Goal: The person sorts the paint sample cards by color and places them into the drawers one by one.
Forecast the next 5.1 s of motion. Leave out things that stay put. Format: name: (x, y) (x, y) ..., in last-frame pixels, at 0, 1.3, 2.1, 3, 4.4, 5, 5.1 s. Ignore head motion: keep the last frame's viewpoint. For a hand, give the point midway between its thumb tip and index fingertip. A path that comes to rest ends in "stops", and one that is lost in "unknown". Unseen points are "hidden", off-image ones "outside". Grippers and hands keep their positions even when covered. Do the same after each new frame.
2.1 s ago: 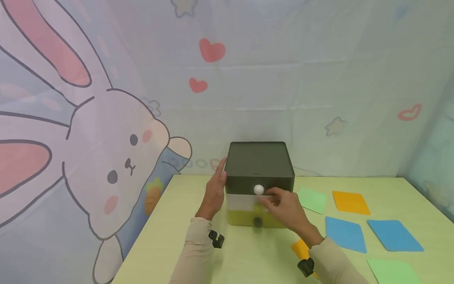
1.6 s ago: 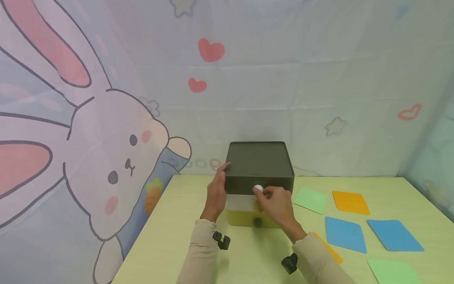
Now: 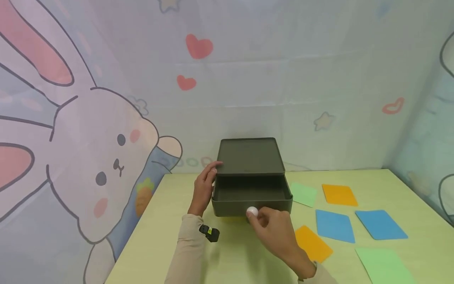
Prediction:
orange card: (312, 245) (302, 250) (305, 248) (302, 259) (263, 192) stops
right hand: (249, 215) (296, 246) (298, 247) (293, 257) (258, 194) (258, 184) (264, 177)

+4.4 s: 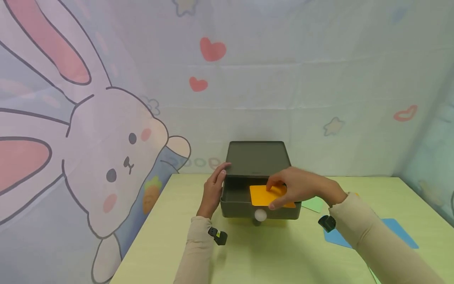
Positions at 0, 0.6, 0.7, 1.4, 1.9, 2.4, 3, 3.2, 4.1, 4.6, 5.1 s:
orange card: (344, 203) (344, 203) (344, 203) (344, 203) (339, 200) (339, 199) (340, 199) (340, 201) (330, 185) (323, 178) (300, 181)
right hand: (266, 197) (265, 188) (272, 181) (320, 179) (335, 197) (335, 200) (337, 199) (338, 199) (331, 182) (323, 176) (303, 180)

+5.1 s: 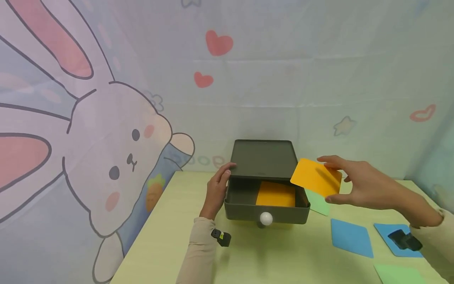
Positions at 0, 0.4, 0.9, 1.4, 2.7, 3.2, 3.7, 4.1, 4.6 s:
dark green drawer with white knob: (267, 206) (267, 206) (267, 206) (267, 206) (267, 206) (267, 206) (266, 206) (266, 204) (265, 195)
orange card: (316, 177) (297, 182) (279, 196) (279, 198) (277, 193) stops
right hand: (313, 177) (295, 182) (280, 194) (278, 195) (281, 193) (259, 232) (252, 225) (252, 220) (252, 207)

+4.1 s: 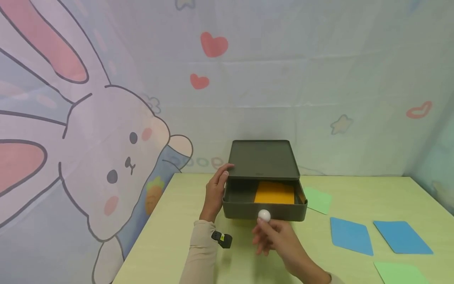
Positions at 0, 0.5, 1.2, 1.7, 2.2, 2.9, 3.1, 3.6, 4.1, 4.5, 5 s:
dark green drawer with white knob: (265, 204) (263, 195) (263, 186) stops
white drawer with yellow knob: hidden (254, 205) (254, 205) (254, 205) (261, 205) (265, 204) (266, 207) (266, 217) (268, 218) stops
right hand: (251, 220) (251, 207) (251, 195) (253, 200) (256, 211) (255, 208) (255, 213) (256, 228) (256, 232) (256, 235) (278, 252)

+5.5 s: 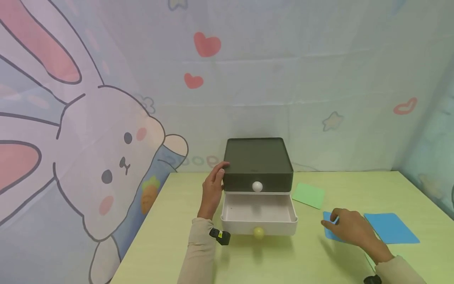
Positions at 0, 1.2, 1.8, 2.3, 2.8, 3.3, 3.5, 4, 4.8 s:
blue card: (338, 227) (338, 227) (335, 215) (318, 205) (294, 218) (271, 219) (268, 216) (267, 210) (263, 212)
right hand: (317, 219) (326, 216) (325, 205) (308, 197) (283, 210) (264, 214) (261, 213) (262, 210) (276, 202)

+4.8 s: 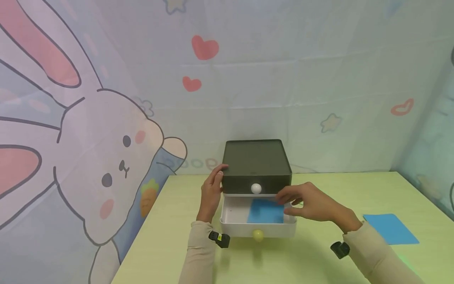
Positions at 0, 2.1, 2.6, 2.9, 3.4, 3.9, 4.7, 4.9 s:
blue card: (391, 229) hidden (338, 209) (318, 210) (297, 215) (285, 220) (268, 218) (267, 217)

